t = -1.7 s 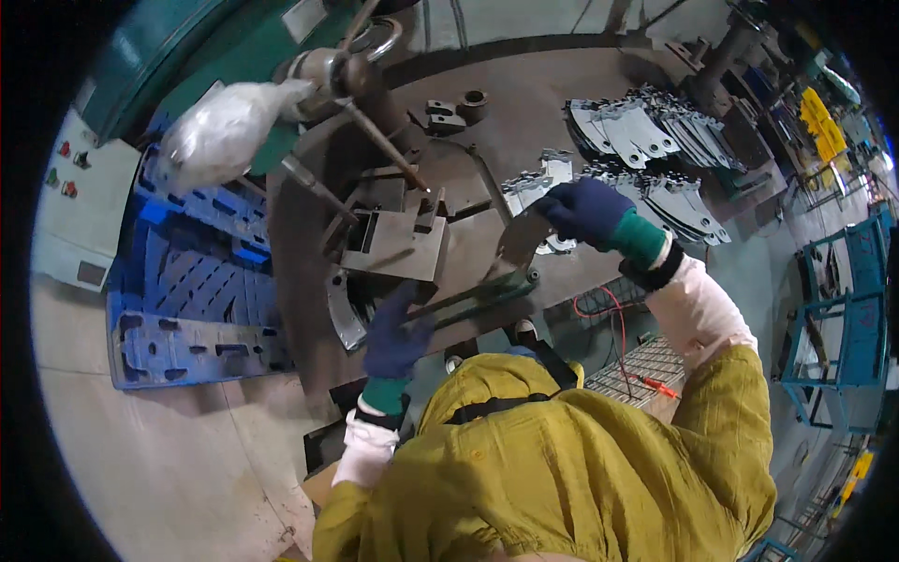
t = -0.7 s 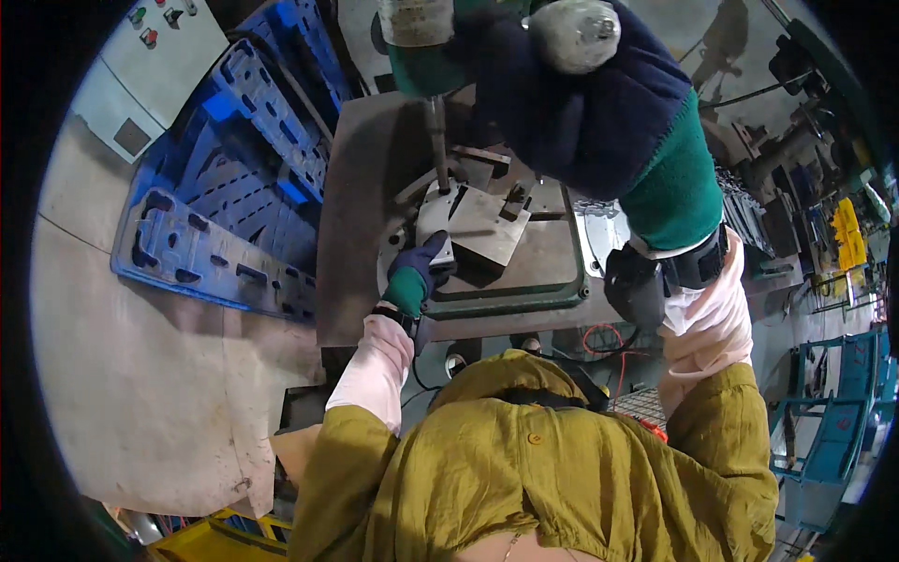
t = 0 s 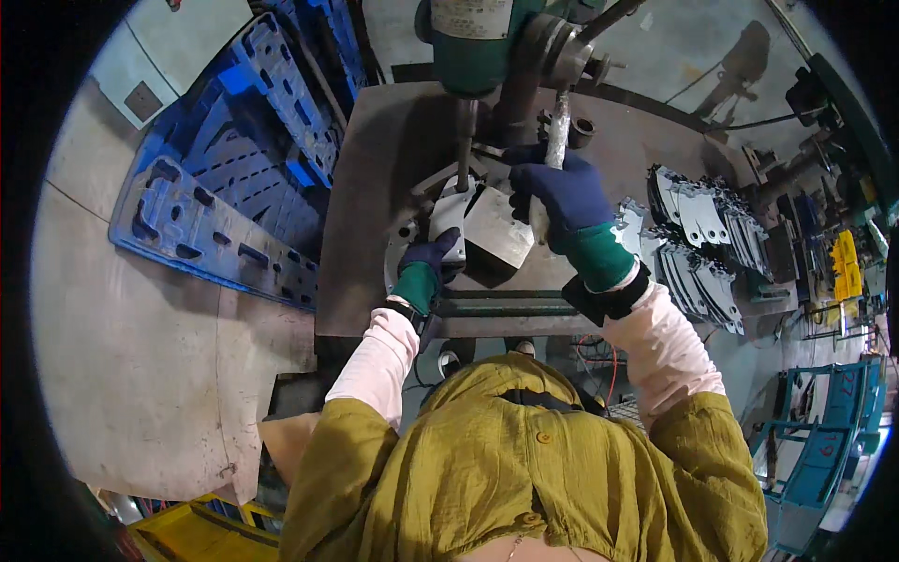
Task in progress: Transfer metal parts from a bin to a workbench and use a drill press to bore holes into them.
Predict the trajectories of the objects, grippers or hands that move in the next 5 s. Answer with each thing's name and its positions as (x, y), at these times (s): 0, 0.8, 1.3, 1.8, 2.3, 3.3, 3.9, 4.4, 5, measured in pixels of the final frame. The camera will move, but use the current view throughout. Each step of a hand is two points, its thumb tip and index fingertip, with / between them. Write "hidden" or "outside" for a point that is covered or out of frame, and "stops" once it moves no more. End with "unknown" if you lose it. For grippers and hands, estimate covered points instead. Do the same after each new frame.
drill press feed lever with plastic-wrapped grip: (552, 166) (565, 137) (574, 129) (588, 96) (571, 159) (468, 41) (468, 41) (468, 41) (600, 43)
curved metal plate: (449, 219) (449, 218) (452, 218) (450, 219) (452, 216) (375, 260) (398, 254) stops
curved metal plate: hidden hidden hidden hidden hidden (623, 230) (628, 237) (516, 291) (445, 222)
left hand: (452, 229)/(450, 237) (446, 237)/(439, 244) (454, 229)/(451, 234) (451, 225)/(444, 230) (453, 228)/(448, 233) (380, 285)/(358, 269) (423, 270)/(414, 256) (487, 301)/(494, 294) (444, 241)/(452, 248)
right hand: (523, 171)/(518, 160) (542, 145)/(549, 130) (553, 139)/(560, 119) (573, 95)/(586, 89) (574, 146)/(530, 115) (602, 266)/(629, 252) (600, 269)/(608, 270) (556, 275)/(548, 254) (654, 26)/(569, 11)

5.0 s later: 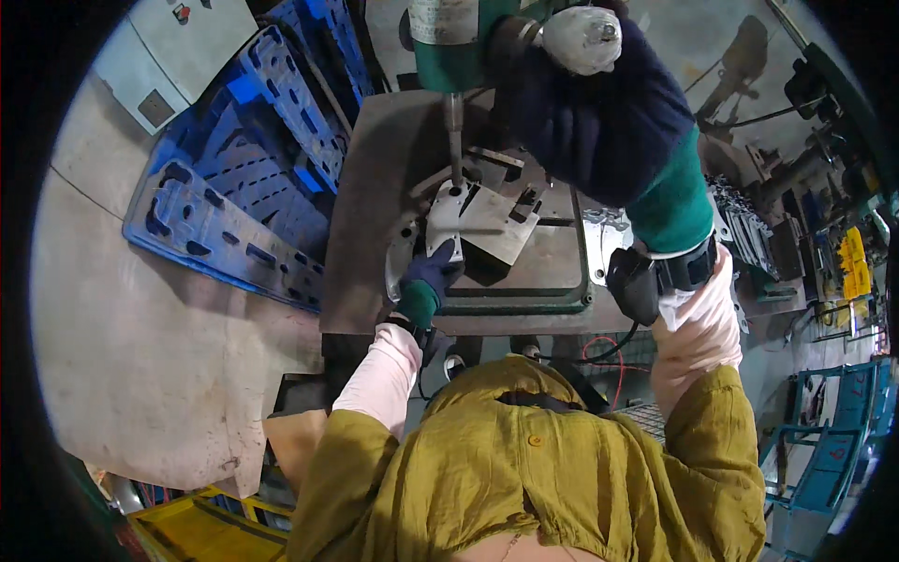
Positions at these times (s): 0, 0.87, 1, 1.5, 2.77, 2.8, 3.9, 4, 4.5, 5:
drill press feed lever with plastic-wrapped grip: (579, 41) (540, 178) (541, 167) (553, 141) (574, 113) (578, 103) (570, 54) (577, 44) (418, 45) (418, 45)
curved metal plate: (445, 222) (449, 218) (449, 218) (450, 219) (446, 221) (447, 218) (449, 219) (448, 223) (398, 260) (394, 253)
left hand: (444, 241)/(452, 248) (453, 236)/(455, 238) (453, 235)/(454, 240) (453, 239)/(449, 248) (451, 237)/(452, 244) (450, 235)/(451, 244) (440, 226)/(440, 228) (440, 238)/(444, 234) (383, 272)/(387, 276) (414, 277)/(371, 260)
right hand: (607, 14)/(522, 11) (509, 182)/(504, 153) (509, 166)/(507, 160) (523, 156)/(527, 144) (551, 120)/(558, 96) (552, 115)/(559, 88) (568, 22)/(506, 28) (598, 30)/(531, 28) (637, 204)/(609, 213) (649, 260)/(637, 268)

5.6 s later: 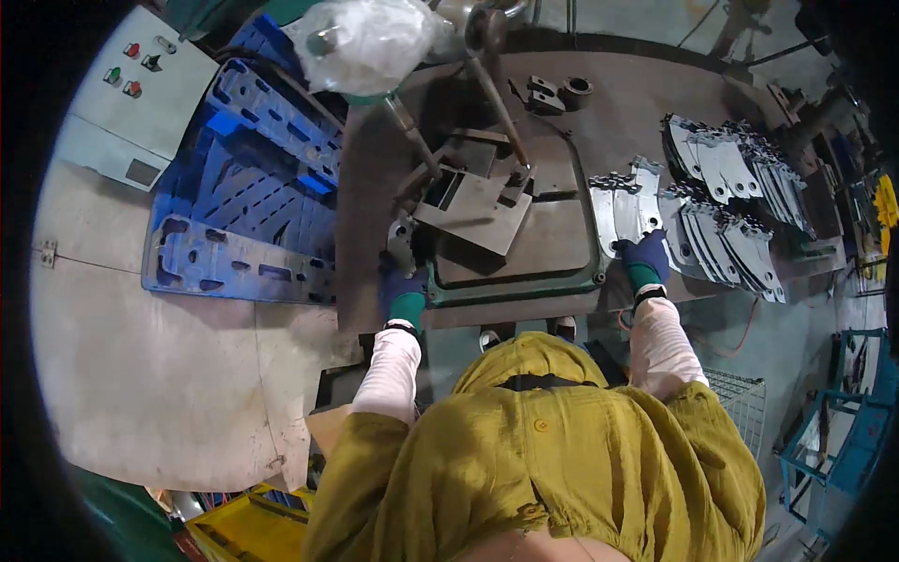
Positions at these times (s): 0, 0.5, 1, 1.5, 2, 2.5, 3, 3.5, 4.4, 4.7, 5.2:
drill press feed lever with plastic-wrapped grip: (368, 42) (368, 42) (368, 42) (518, 1) outside (512, 152) (529, 110) (521, 97) (557, 69) (569, 31) (485, 167)
curved metal plate: (648, 204) (634, 208) (484, 291) (437, 227) (442, 207) (439, 208) (445, 205) (440, 208) stops
left hand: (425, 266)/(383, 252) (416, 262)/(384, 245) (484, 324)/(495, 304) (450, 251)/(449, 253) (445, 215)/(451, 226) (444, 216)/(448, 229) (453, 217)/(442, 225) (442, 232)/(440, 234) (444, 222)/(442, 224) (446, 221)/(433, 220) (441, 221)/(447, 228)
right hand: (619, 243)/(655, 233) (637, 239)/(636, 235) (528, 251)/(505, 237) (492, 51)/(415, 91) outside (434, 160)/(400, 158) (475, 151)/(477, 143) (482, 126)/(488, 114) (526, 84)/(533, 63) (539, 41)/(549, 31) (448, 166)/(434, 180)

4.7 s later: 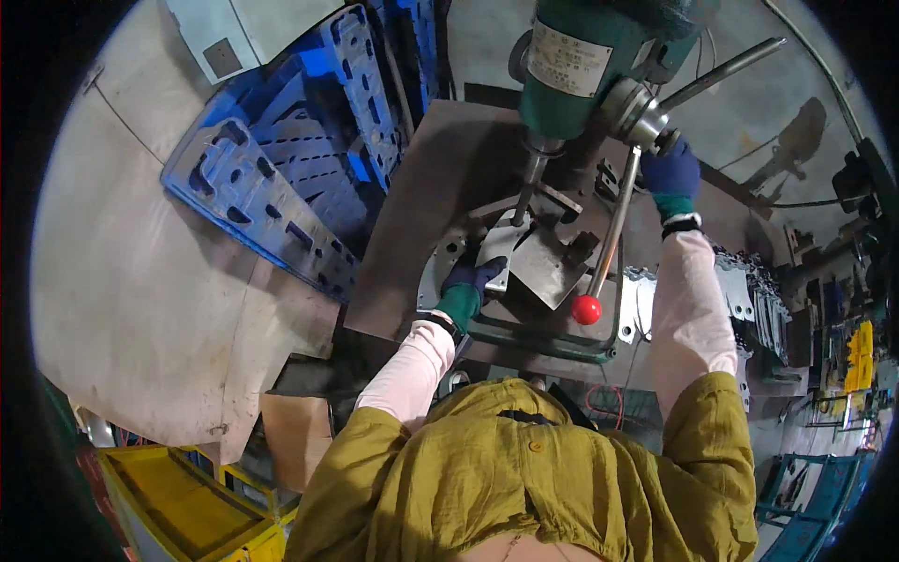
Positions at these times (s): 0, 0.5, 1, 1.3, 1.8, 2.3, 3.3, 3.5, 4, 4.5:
drill press feed lever with plastic-wrapped grip: (669, 143) (604, 235) (712, 140) (712, 140) (712, 140) (712, 140) (712, 140) (712, 140) (700, 141) (634, 227)
curved metal plate: (499, 246) (497, 243) (466, 265) (399, 267) (399, 261) (396, 267) stops
curved metal plate: hidden hidden hidden hidden (647, 306) (644, 297) (571, 308) (502, 279) (503, 244) (499, 245)
left hand: (503, 259)/(482, 252) (501, 257)/(494, 265) (446, 282)/(437, 271) (390, 281)/(387, 272) (391, 274)/(380, 263) (384, 300)/(367, 289) (543, 340)/(549, 318) (481, 327)/(487, 305) (500, 265)/(490, 251) (496, 256)/(497, 263)
right hand: (649, 144)/(661, 140) (592, 224)/(568, 227) (705, 162)/(660, 147) (671, 280)/(647, 277) (634, 338)/(649, 339) (649, 324)/(656, 310) (621, 283)/(605, 274) (655, 217)/(603, 213) (731, 107)/(665, 92) (659, 182)/(608, 158)

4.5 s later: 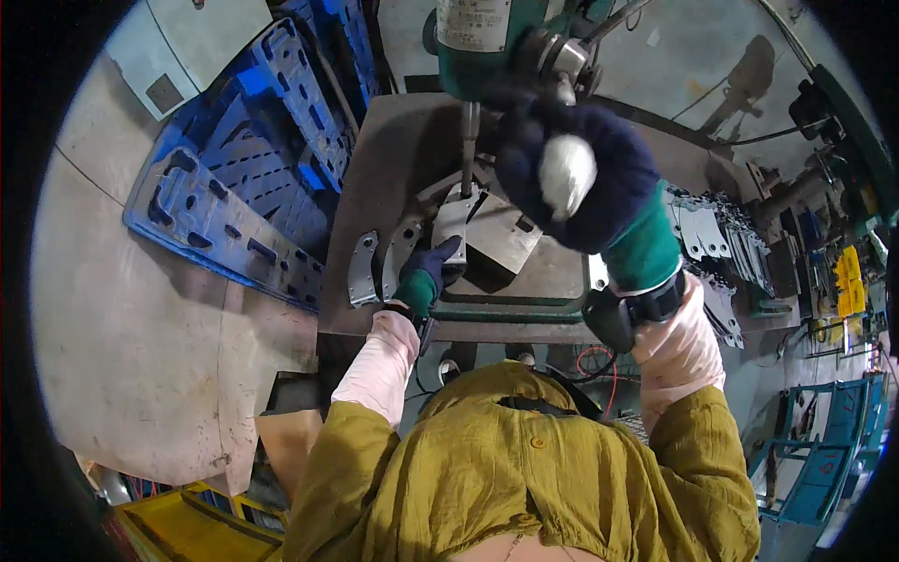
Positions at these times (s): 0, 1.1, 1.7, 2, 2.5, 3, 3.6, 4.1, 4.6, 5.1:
drill press feed lever with plastic-wrapped grip: (566, 166) (556, 141) (570, 140) (578, 135) (613, 106) (559, 185) (634, 68) stops
curved metal plate: (452, 223) (449, 223) (454, 225) (454, 228) (460, 225) (456, 223) (373, 264) (365, 261) (358, 262) (364, 267)
left hand: (451, 235)/(454, 242) (444, 240)/(431, 240) (458, 257)/(443, 233) (455, 245)/(438, 231) (463, 236)/(440, 224) (458, 235)/(447, 228) (370, 289)/(366, 281) (369, 281)/(352, 267) (365, 289)/(344, 275) (347, 284)/(329, 276)
right hand: (575, 110)/(518, 99) (529, 157)/(536, 150) (545, 151)/(556, 134) (556, 139)/(563, 126) (585, 115)/(591, 104) (544, 177)/(510, 163) (617, 120)/(554, 141) (650, 240)/(623, 245) (595, 286)/(610, 287) (589, 275)/(602, 272)

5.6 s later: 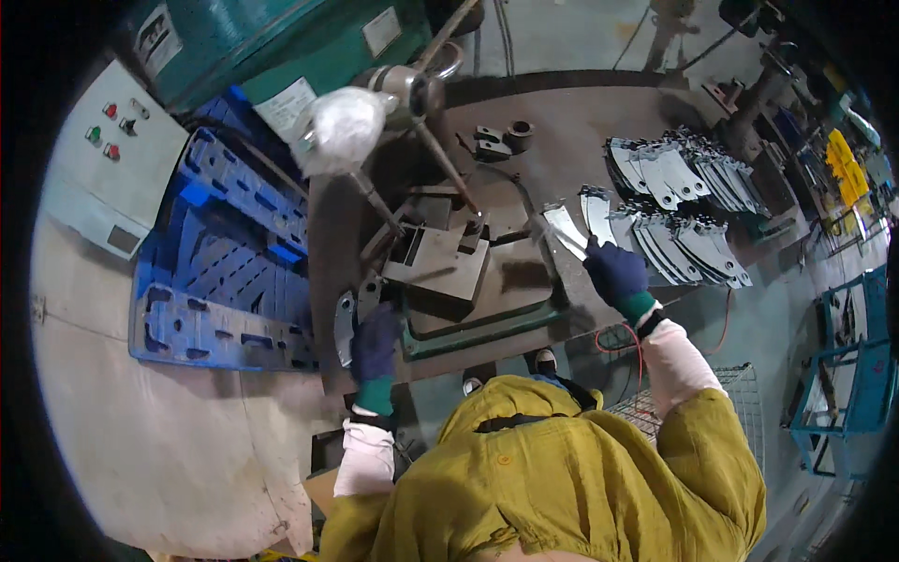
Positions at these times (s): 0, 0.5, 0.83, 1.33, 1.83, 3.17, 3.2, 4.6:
drill press feed lever with plastic-wrapped grip: (341, 128) (341, 128) (341, 128) (499, 47) (491, 203) (501, 138) (504, 138) (517, 44)
curved metal plate: (567, 233) (433, 302) (407, 273) stops
left hand: (389, 331)/(383, 307) (433, 341)/(438, 326) (426, 313)/(415, 297) (407, 281)/(415, 284) (407, 283)/(411, 282) (410, 286)/(408, 281) (409, 287)/(406, 281) (404, 282)/(396, 275)
right hand: (593, 263)/(593, 244) (460, 277)/(443, 243) (428, 77)/(351, 141) (363, 51)/(300, 99) (402, 224)/(375, 221) (448, 171)/(454, 153) (448, 170)/(454, 152) (372, 72)/(319, 116)

